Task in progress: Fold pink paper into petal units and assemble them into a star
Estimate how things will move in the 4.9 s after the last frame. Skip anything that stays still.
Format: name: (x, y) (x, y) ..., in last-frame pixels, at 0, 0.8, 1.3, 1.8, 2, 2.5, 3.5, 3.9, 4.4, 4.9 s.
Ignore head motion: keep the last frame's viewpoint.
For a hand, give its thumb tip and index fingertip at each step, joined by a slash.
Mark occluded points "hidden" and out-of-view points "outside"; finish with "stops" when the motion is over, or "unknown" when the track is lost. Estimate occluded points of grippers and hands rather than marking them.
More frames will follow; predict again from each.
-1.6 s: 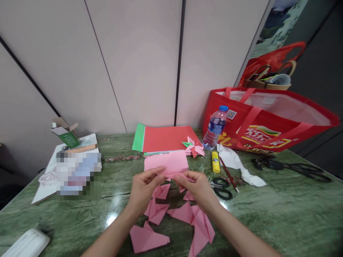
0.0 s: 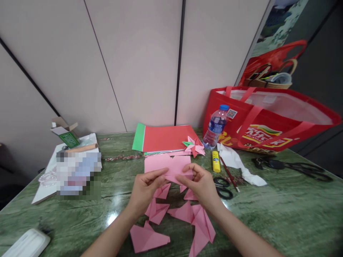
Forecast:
pink folded paper: (175, 171) (172, 172) (173, 175) (172, 175) (174, 171) (177, 171) (173, 166) (171, 165) (176, 179) (176, 190)
left hand: (166, 177)/(168, 170) (168, 183)/(163, 165) (170, 185)/(169, 186) (171, 184)/(168, 186) (172, 183)/(170, 184) (173, 183)/(173, 184) (167, 178)/(165, 179) (166, 177)/(164, 179) (171, 187)/(166, 191) (171, 193)/(170, 186)
right hand: (178, 177)/(184, 172) (178, 176)/(183, 176) (176, 181)/(180, 180) (177, 181)/(179, 180) (177, 180)/(181, 170) (174, 182)/(186, 157) (182, 177)/(187, 160) (185, 173)/(190, 157) (195, 161)/(195, 156) (179, 181)/(173, 173)

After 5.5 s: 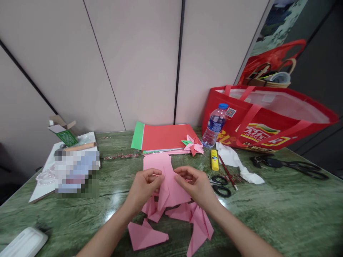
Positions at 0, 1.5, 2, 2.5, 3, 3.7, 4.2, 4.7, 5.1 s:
pink folded paper: (171, 190) (169, 196) (168, 195) (169, 198) (168, 198) (168, 199) (169, 204) (171, 208) (170, 200)
left hand: (167, 176)/(165, 179) (168, 179)/(168, 182) (167, 180)/(167, 182) (170, 182)/(169, 183) (170, 182)/(169, 182) (172, 188)/(169, 178) (176, 194)/(173, 178) (177, 196)/(174, 180) (171, 184)/(165, 179)
right hand: (175, 176)/(174, 174) (170, 184)/(170, 181) (171, 184)/(169, 181) (169, 189)/(170, 184) (169, 194)/(168, 182) (169, 186)/(171, 181) (170, 182)/(176, 189) (172, 176)/(181, 188) (169, 181)/(174, 188)

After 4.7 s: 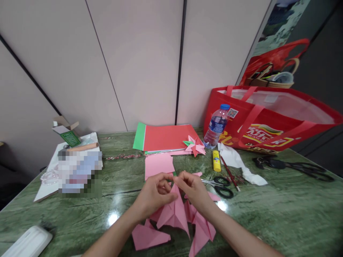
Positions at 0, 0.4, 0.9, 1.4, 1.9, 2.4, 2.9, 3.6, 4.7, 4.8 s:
pink folded paper: (174, 208) (173, 200) (173, 202) (173, 204) (161, 187) (159, 179) (169, 191) (169, 185) (168, 181) (168, 181)
left hand: (179, 197)/(176, 181) (173, 184)/(167, 179) (173, 182)/(166, 189) (174, 182)/(168, 190) (158, 169)/(154, 174) (153, 164)/(150, 169) (172, 182)/(169, 186) (170, 181)/(175, 179) (168, 179)/(170, 175) (169, 180)/(167, 174)
right hand: (174, 176)/(183, 188) (171, 181)/(176, 188) (171, 188)/(174, 190) (172, 188)/(176, 193) (176, 187)/(178, 190) (176, 179)/(179, 178) (171, 185)/(171, 178) (174, 180)/(173, 184) stops

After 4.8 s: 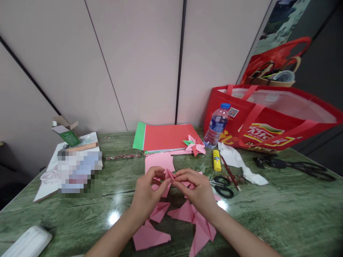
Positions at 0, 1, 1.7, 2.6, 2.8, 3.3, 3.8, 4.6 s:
pink folded paper: (168, 181) (169, 183) (170, 186) (172, 182) (172, 181) (173, 183) (172, 191) (170, 195)
left hand: (169, 180)/(167, 174) (170, 180)/(172, 180) (173, 186)/(177, 187) (168, 189)/(175, 185) (169, 191)/(176, 186) (171, 186)/(177, 187) (175, 190)/(173, 199) (173, 187)/(165, 194)
right hand: (174, 182)/(174, 183) (175, 184)/(174, 185) (175, 185)/(178, 189) (182, 184)/(175, 184) (183, 185)/(174, 183) (177, 183)/(179, 184) (179, 182)/(181, 176) (174, 187)/(173, 188)

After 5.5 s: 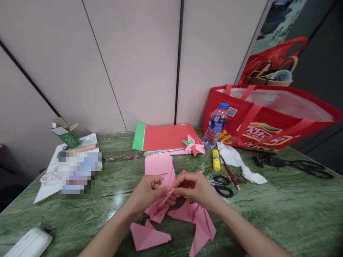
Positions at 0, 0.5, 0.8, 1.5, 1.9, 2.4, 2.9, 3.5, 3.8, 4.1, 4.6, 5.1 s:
pink folded paper: (166, 193) (168, 184) (170, 182) (172, 182) (173, 183) (172, 180) (172, 183) (169, 190) (168, 191) (166, 191) (164, 194) (168, 196)
right hand: (173, 192)/(174, 189) (174, 185)/(180, 180) (174, 185)/(180, 182) (174, 190)/(170, 181) (180, 185)/(175, 179) (180, 173)/(176, 174) (177, 188)/(173, 179) (175, 189)/(172, 181) (178, 180)/(174, 177) (181, 186)/(168, 181) (176, 189)/(173, 183) (172, 190)/(169, 175)

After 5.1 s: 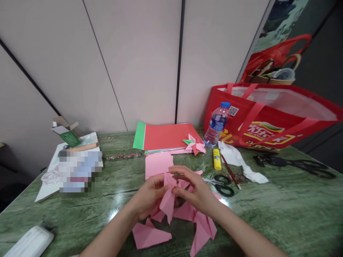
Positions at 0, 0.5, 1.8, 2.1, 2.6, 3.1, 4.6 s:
pink folded paper: (169, 195) (171, 201) (176, 191) (175, 193) (176, 191) (176, 191) (173, 188)
left hand: (176, 184)/(180, 182) (181, 199)/(176, 204) (171, 182)/(170, 177) (171, 182)/(171, 178) (172, 182)/(171, 177) (171, 184)/(175, 177) (173, 185)/(176, 186)
right hand: (173, 189)/(170, 174) (172, 192)/(178, 187) (178, 178)/(177, 172) (178, 180)/(175, 173) (178, 184)/(175, 174) (176, 186)/(174, 176) (175, 184)/(174, 186)

